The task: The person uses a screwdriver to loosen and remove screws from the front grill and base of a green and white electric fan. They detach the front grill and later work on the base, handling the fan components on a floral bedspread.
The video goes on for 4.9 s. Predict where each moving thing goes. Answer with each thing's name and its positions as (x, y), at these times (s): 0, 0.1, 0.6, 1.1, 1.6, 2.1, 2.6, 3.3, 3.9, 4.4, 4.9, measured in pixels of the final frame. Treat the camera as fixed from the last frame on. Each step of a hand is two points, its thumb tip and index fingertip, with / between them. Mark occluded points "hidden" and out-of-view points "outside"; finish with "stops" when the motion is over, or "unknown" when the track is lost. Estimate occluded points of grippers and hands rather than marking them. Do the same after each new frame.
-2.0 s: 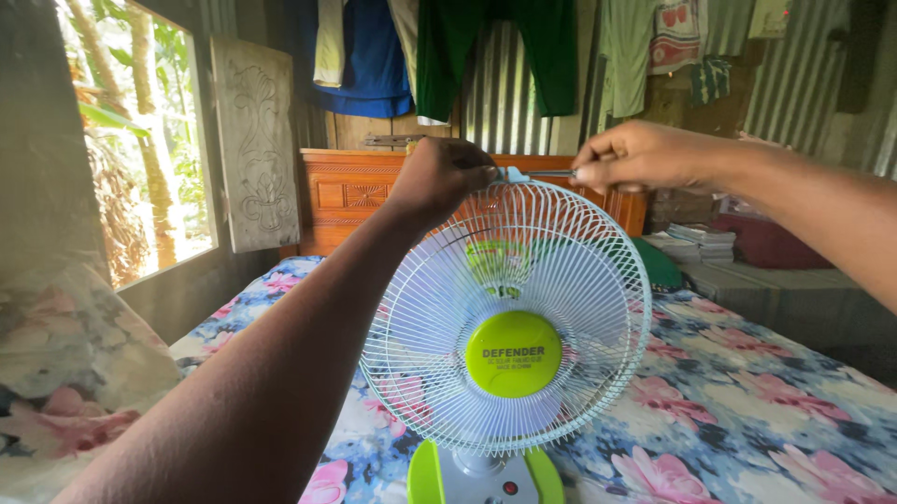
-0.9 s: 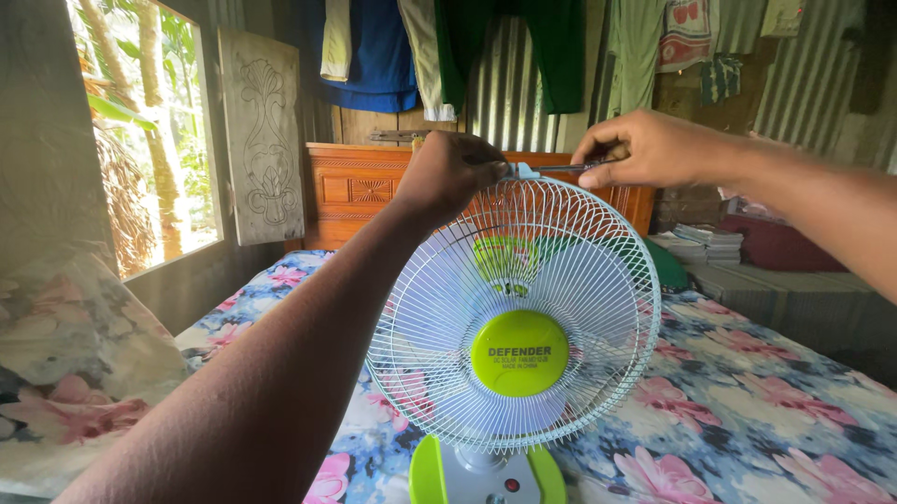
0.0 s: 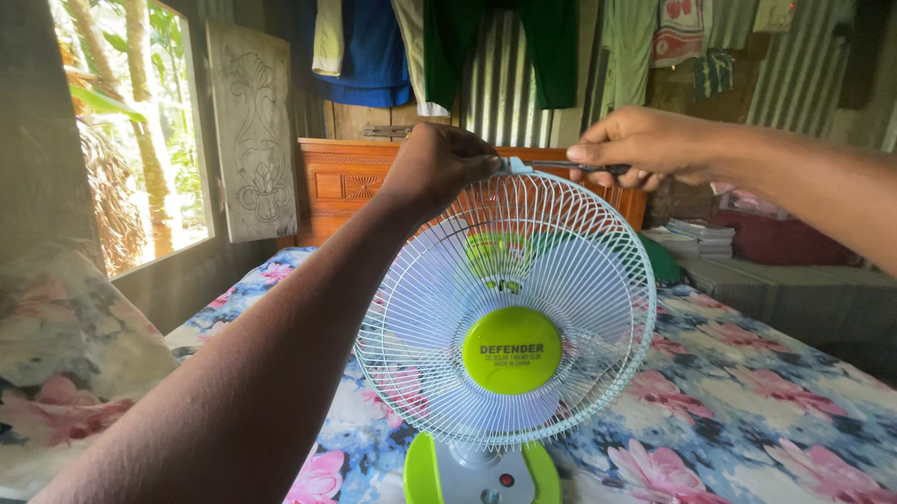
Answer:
green and white table fan: (512, 350) (512, 348) (512, 344) (510, 347) (512, 347) (506, 336) (502, 333) (497, 328) (497, 328) (492, 312) (486, 322)
thin screwdriver: (577, 167) (572, 165) (577, 159) (571, 163) (583, 172) (678, 288) (780, 409) (776, 399) (673, 368) (620, 351) (589, 344)
left hand: (496, 164)/(495, 160) (495, 162)/(494, 160) (498, 162)/(496, 162) (497, 164)/(495, 163) (501, 167)/(499, 164) (497, 214)/(465, 139) (447, 376)/(396, 259) (427, 355)/(385, 256) (385, 337)/(319, 324) (391, 329)/(375, 302) (398, 355)/(363, 321)
right hand: (577, 164)/(579, 178) (581, 172)/(580, 172) (588, 167)/(575, 151) (580, 167)/(574, 158) (577, 169)/(588, 188) (680, 276)/(663, 305) (760, 416)/(760, 469) (721, 400)/(702, 382) (629, 355)/(646, 338) (588, 341)/(597, 323) (566, 333)/(569, 321)

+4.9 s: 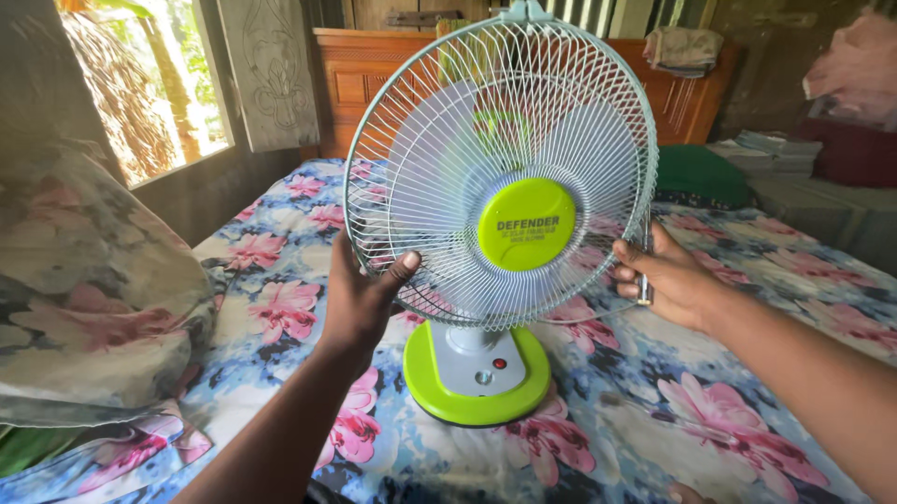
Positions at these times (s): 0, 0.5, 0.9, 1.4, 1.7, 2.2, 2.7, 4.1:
green and white table fan: (526, 227) (520, 219) (504, 219) (508, 220) (505, 223) (506, 220) (525, 227) (525, 227)
thin screwdriver: (646, 259) (652, 263) (663, 266) (664, 227) (667, 228) (667, 255) (541, 405) (517, 406)
left hand: (420, 259)/(381, 221) (404, 251)/(369, 221) (394, 239)/(357, 223) (395, 238)/(344, 221) (394, 237)/(346, 219) (417, 269)/(336, 245) (480, 488)/(473, 400) (481, 456)/(491, 382)
right hand: (619, 245)/(624, 233) (620, 244)/(622, 245) (620, 255)/(630, 247) (626, 215)/(627, 214) (629, 217)/(627, 215) (629, 248)/(640, 243) (564, 420)/(560, 419) (537, 416)/(525, 409)

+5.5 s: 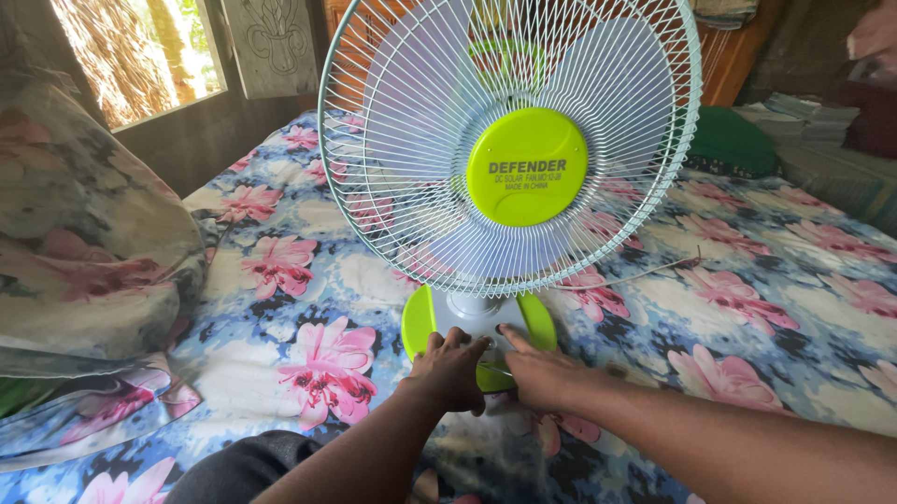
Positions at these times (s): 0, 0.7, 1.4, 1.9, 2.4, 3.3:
left hand: (476, 416)/(489, 340) (476, 412)/(488, 340) (475, 346)/(490, 336) (490, 352)/(495, 341) (491, 346)/(487, 342) (491, 350)/(503, 328)
right hand: (521, 393)/(515, 371) (521, 394)/(516, 381) (539, 413)/(535, 415) (533, 415)/(525, 413) stops

